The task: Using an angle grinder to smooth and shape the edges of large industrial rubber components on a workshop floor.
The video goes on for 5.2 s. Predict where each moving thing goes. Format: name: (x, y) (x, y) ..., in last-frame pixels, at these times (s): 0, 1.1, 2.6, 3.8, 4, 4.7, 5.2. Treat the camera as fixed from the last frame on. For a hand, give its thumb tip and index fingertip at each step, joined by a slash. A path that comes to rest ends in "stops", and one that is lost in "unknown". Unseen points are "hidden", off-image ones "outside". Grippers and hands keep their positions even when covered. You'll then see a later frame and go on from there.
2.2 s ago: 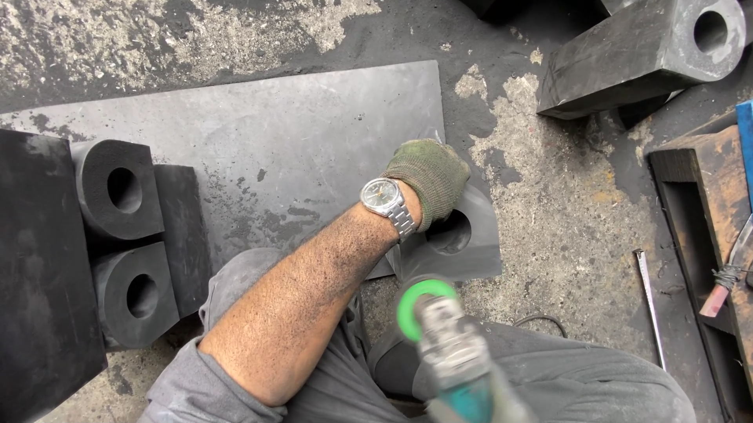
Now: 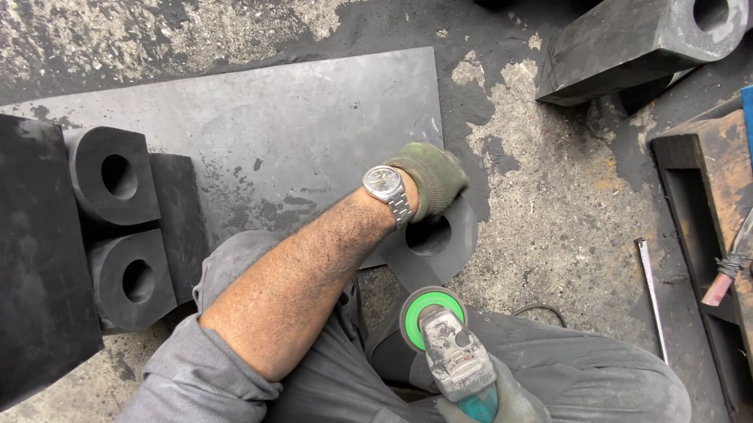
teal angle grinder with green disc: (454, 356) (482, 323) (493, 340) (474, 323) (470, 317) (490, 304) (478, 308)
left hand: (433, 202)/(445, 193) (425, 201)/(430, 187) (431, 197)/(438, 191) (409, 195)/(410, 184) stops
right hand: (444, 402)/(481, 343) (461, 372)/(497, 323) (470, 380)/(511, 336) (454, 369)/(494, 319) (452, 361)/(485, 310) (469, 349)/(506, 306) (463, 351)/(500, 311)

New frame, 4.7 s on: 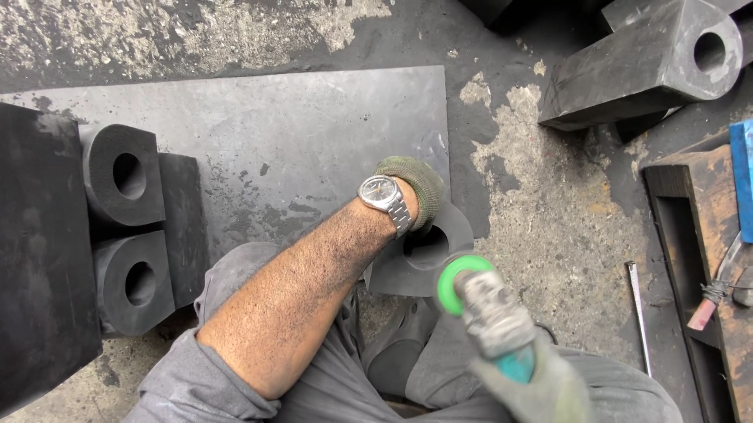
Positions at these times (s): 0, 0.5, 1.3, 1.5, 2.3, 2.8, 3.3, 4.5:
teal angle grinder with green disc: (493, 317) (481, 320) (536, 291) (557, 314) (472, 341) (489, 317) (488, 324) (463, 357)
left hand: (420, 207)/(419, 195) (420, 207)/(421, 196) (412, 212)/(411, 198) (408, 211)/(404, 199) (432, 199)/(435, 193) (432, 198)/(438, 190) stops
right hand: (472, 361)/(507, 320) (466, 363)/(501, 324) (507, 336)/(541, 319) (529, 366)/(547, 331) (453, 387)/(489, 336) (464, 370)/(498, 329) (466, 380)/(505, 334) (452, 400)/(484, 351)

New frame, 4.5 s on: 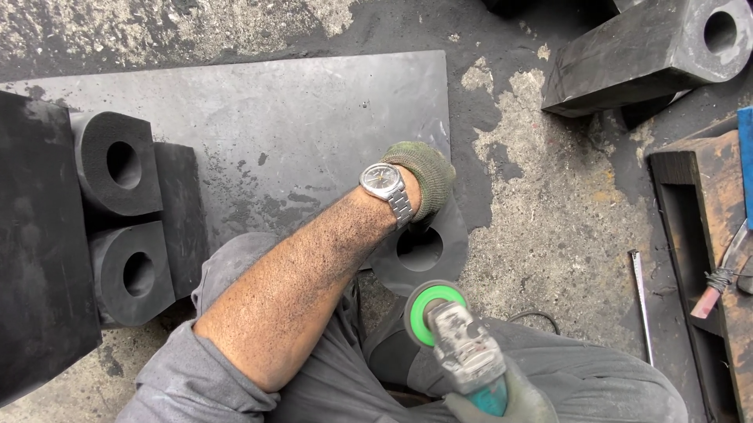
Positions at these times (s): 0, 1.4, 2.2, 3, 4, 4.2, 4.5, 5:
teal angle grinder with green disc: (464, 349) (467, 348) (446, 333) (475, 339) (465, 356) (447, 364) (469, 345) (487, 327)
black D-shaped rubber block with hole: (420, 249) (423, 248) (426, 245) (428, 247) (418, 252) (410, 261) stops
left hand: (431, 184)/(435, 177) (434, 186)/(437, 179) (442, 189)/(447, 179) (438, 186)/(439, 177) (441, 207)/(444, 202) (438, 227)/(444, 221) (441, 216)/(444, 214) (417, 202)/(426, 197)
right hand: (452, 392)/(484, 343) (446, 395)/(487, 343) (432, 381)/(476, 315) (454, 384)/(496, 331) (455, 397)/(495, 340) (452, 397)/(490, 342) (452, 389)/(489, 339) (462, 378)/(495, 330)

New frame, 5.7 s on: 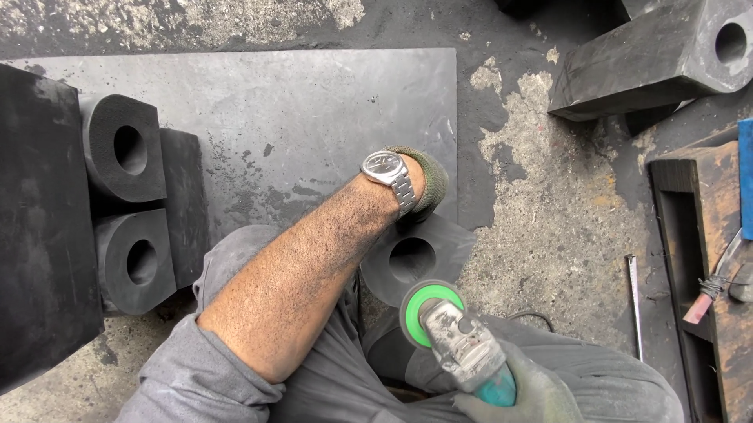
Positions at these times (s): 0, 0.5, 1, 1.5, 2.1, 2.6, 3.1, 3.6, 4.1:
teal angle grinder with green disc: (460, 347) (469, 315) (483, 303) (506, 293) (466, 356) (429, 352) (468, 331) (462, 327) (454, 319)
black D-shaped rubber block with hole: (414, 260) (407, 264) (403, 262) (402, 263) (407, 253) (408, 245) stops
left hand: (403, 211)/(411, 205) (410, 199)/(416, 193) (408, 199)/(411, 193) (401, 198)/(403, 190) (414, 204)/(413, 198) (420, 189)/(425, 189) (415, 190)/(418, 188) (407, 188)/(408, 186) (403, 176)/(406, 173)
right hand: (465, 392)/(488, 328) (461, 361)/(491, 318) (467, 356)/(498, 324) (485, 343)/(518, 313) (448, 397)/(484, 348) (416, 399)/(447, 343) (449, 374)/(476, 329) (445, 372)/(471, 326) (448, 362)/(475, 319)

